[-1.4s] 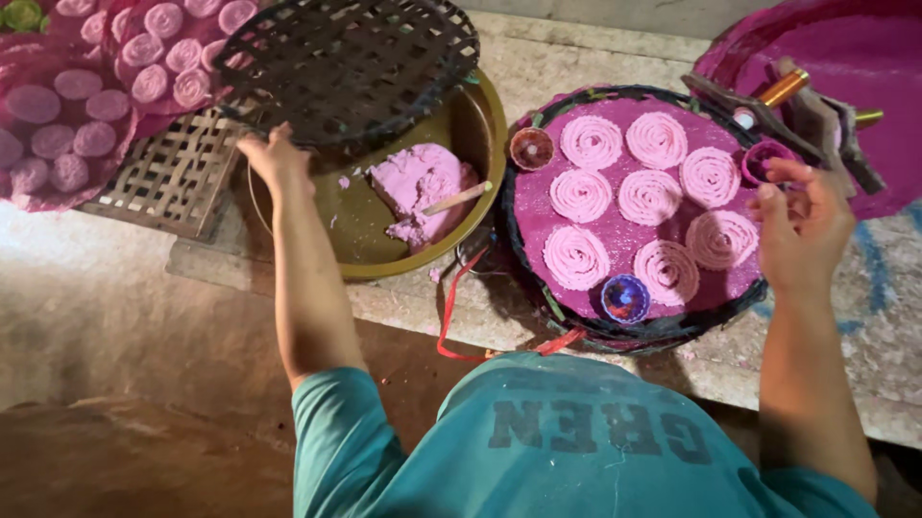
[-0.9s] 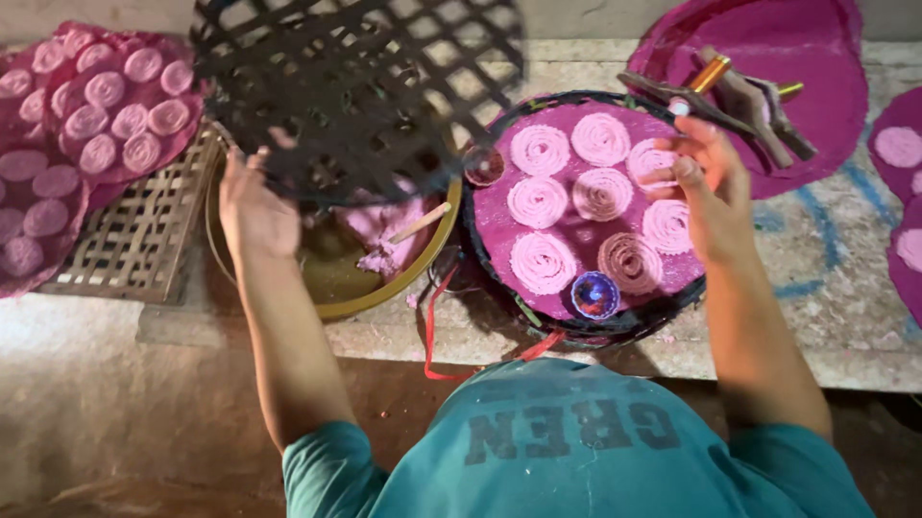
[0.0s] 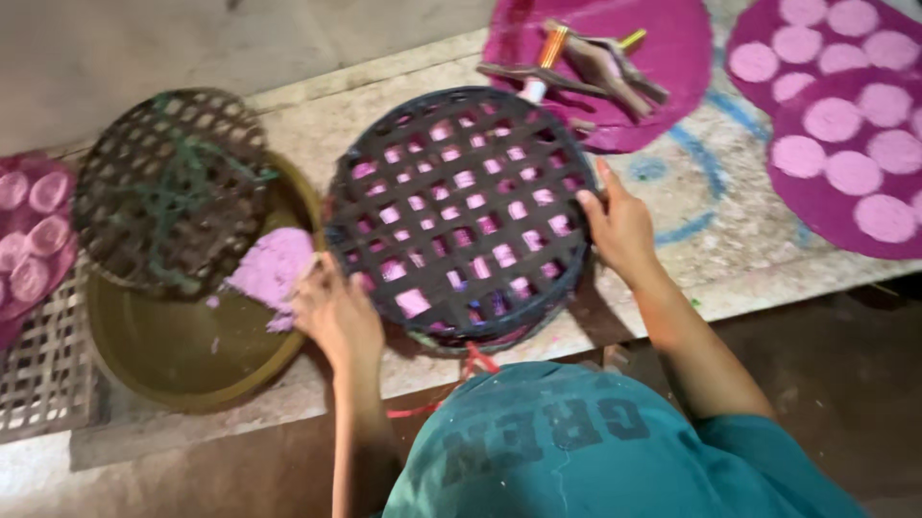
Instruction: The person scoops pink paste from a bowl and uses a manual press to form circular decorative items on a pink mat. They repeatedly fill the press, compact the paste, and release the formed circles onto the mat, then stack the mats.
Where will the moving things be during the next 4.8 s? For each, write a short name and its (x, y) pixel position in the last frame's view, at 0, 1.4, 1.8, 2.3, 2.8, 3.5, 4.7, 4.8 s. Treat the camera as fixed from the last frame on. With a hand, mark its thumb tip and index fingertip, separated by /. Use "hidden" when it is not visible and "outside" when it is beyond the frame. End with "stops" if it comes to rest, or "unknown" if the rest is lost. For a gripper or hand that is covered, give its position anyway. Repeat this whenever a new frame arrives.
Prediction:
black woven lattice tray: (461, 213) (377, 249) (377, 249) hidden hidden hidden hidden hidden
pink mat with nine dough rounds: (857, 161) outside (678, 156) (431, 226) (520, 240) stops
left hand: (361, 279)/(326, 254) (810, 92)/(796, 86) (491, 128)/(482, 127) (256, 339)/(240, 337) (230, 388)/(188, 392) (406, 332)/(329, 283) outside outside
right hand: (586, 196)/(600, 159) outside (764, 19)/(765, 33) (516, 126)/(521, 125) unknown

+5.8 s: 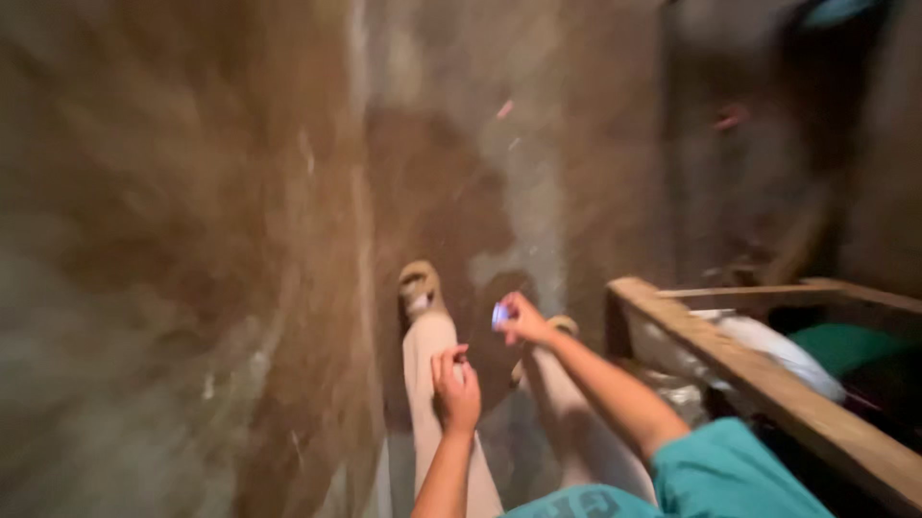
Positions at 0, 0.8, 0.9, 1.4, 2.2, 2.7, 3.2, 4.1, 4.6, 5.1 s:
small blue cup: (500, 315) outside outside outside outside outside outside outside outside hidden
left hand: (467, 368)/(466, 353) (485, 286)/(479, 274) (506, 277)/(499, 262) (554, 242)/(542, 233) (521, 136)/(510, 130) outside outside (848, 4)/outside outside outside
right hand: (492, 322)/(496, 299) outside outside outside outside outside outside outside outside outside

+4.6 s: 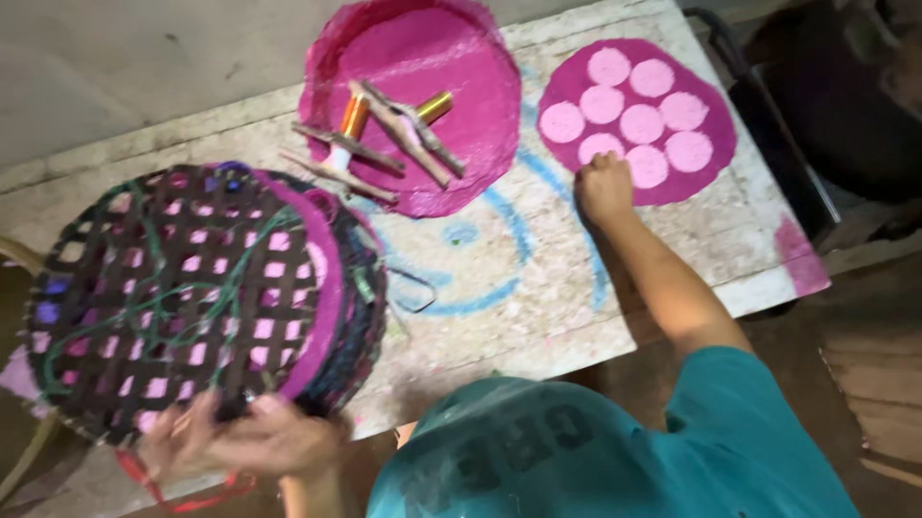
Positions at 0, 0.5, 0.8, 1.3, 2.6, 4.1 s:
pink mat with nine dough rounds: (637, 121) (625, 187) (592, 208) (608, 200) (237, 281) (284, 279)
left hand: (257, 397)/(204, 397) (520, 244)/(510, 225) (513, 228)/(494, 217) (530, 194)/(520, 188) (76, 398)/(80, 387) outside
right hand: (580, 183)/(585, 182) (631, 236)/(637, 229) (681, 155)/(702, 148) (705, 152)/(703, 140) (337, 188)/(338, 185) (432, 204)/(436, 204)

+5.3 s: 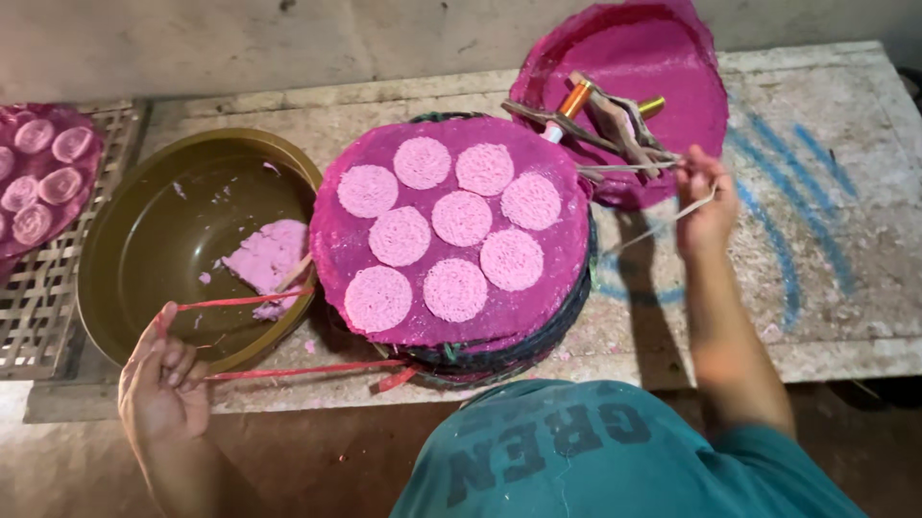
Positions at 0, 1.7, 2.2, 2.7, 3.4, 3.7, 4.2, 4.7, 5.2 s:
pink mat with nine dough rounds: (449, 230) outside outside outside outside outside outside outside hidden
stack of steamer trays with string handles: (458, 262) outside outside outside outside outside outside outside hidden
left hand: (156, 341)/(168, 310) outside unknown

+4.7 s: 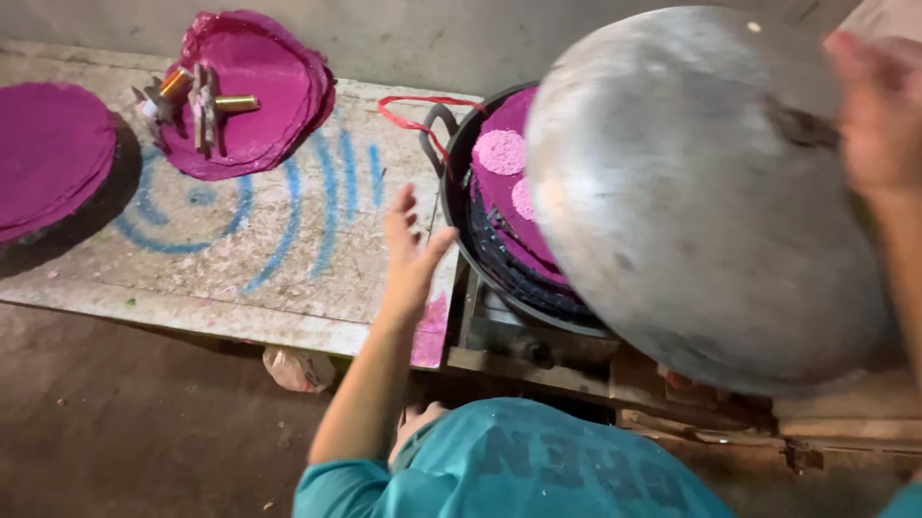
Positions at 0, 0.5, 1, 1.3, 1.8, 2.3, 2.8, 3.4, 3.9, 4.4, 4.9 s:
large metal lid: (720, 199) (615, 163) (527, 164) hidden hidden hidden hidden hidden hidden hidden hidden
wooden dough press with gold tube: (206, 108) (206, 108) (206, 108) (206, 108) (206, 108) (291, 114) (305, 117) (235, 178) (157, 132) outside outside
left hand: (451, 236)/(405, 191) (476, 203)/(423, 182) (417, 180)/(384, 165) (365, 245)/(349, 223) (103, 392)/(97, 379) outside outside outside outside outside outside
right hand: (832, 69)/(832, 115) (609, 57)/(653, 81) (521, 61)/(557, 87) unknown

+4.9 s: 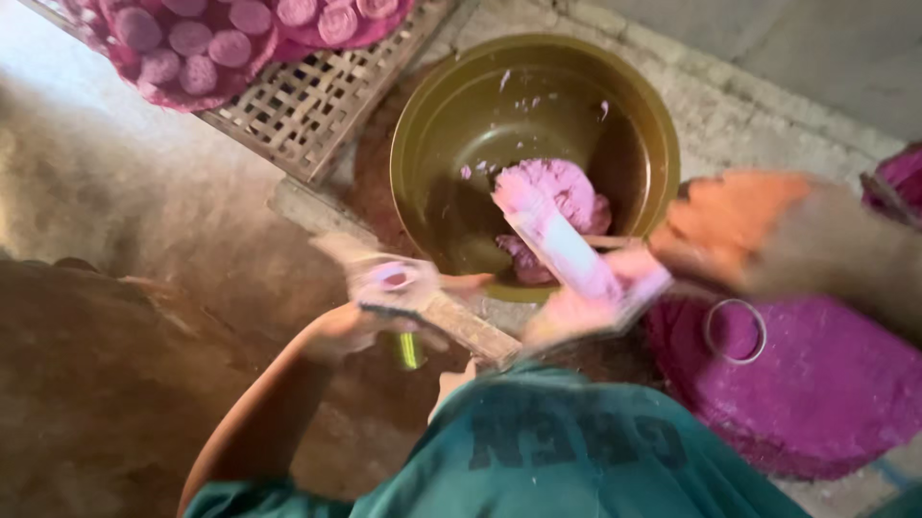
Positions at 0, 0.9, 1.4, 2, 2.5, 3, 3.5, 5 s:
wooden dough press with gold tube: (403, 292) (381, 179) (378, 157) (439, 200) (437, 204) (430, 202) (442, 187) (838, 322)
wooden scooping stick: (612, 242) (593, 247) (583, 250) (521, 223) (515, 214) (524, 178) (512, 203) (673, 268)
left hand: (403, 330)/(442, 299) (454, 210)/(437, 188) (437, 181)/(413, 149) (490, 242)/(492, 195) (472, 210)/(468, 145) (456, 184)/(455, 141) (483, 194)/(466, 136) (670, 367)/(695, 336)
right hand: (657, 283)/(648, 251) (542, 217)/(540, 213) (627, 256)/(623, 262) (610, 251)/(596, 217) (598, 246)/(604, 236) (631, 233)/(628, 215) (572, 248)/(564, 228) (792, 343)/(841, 270)

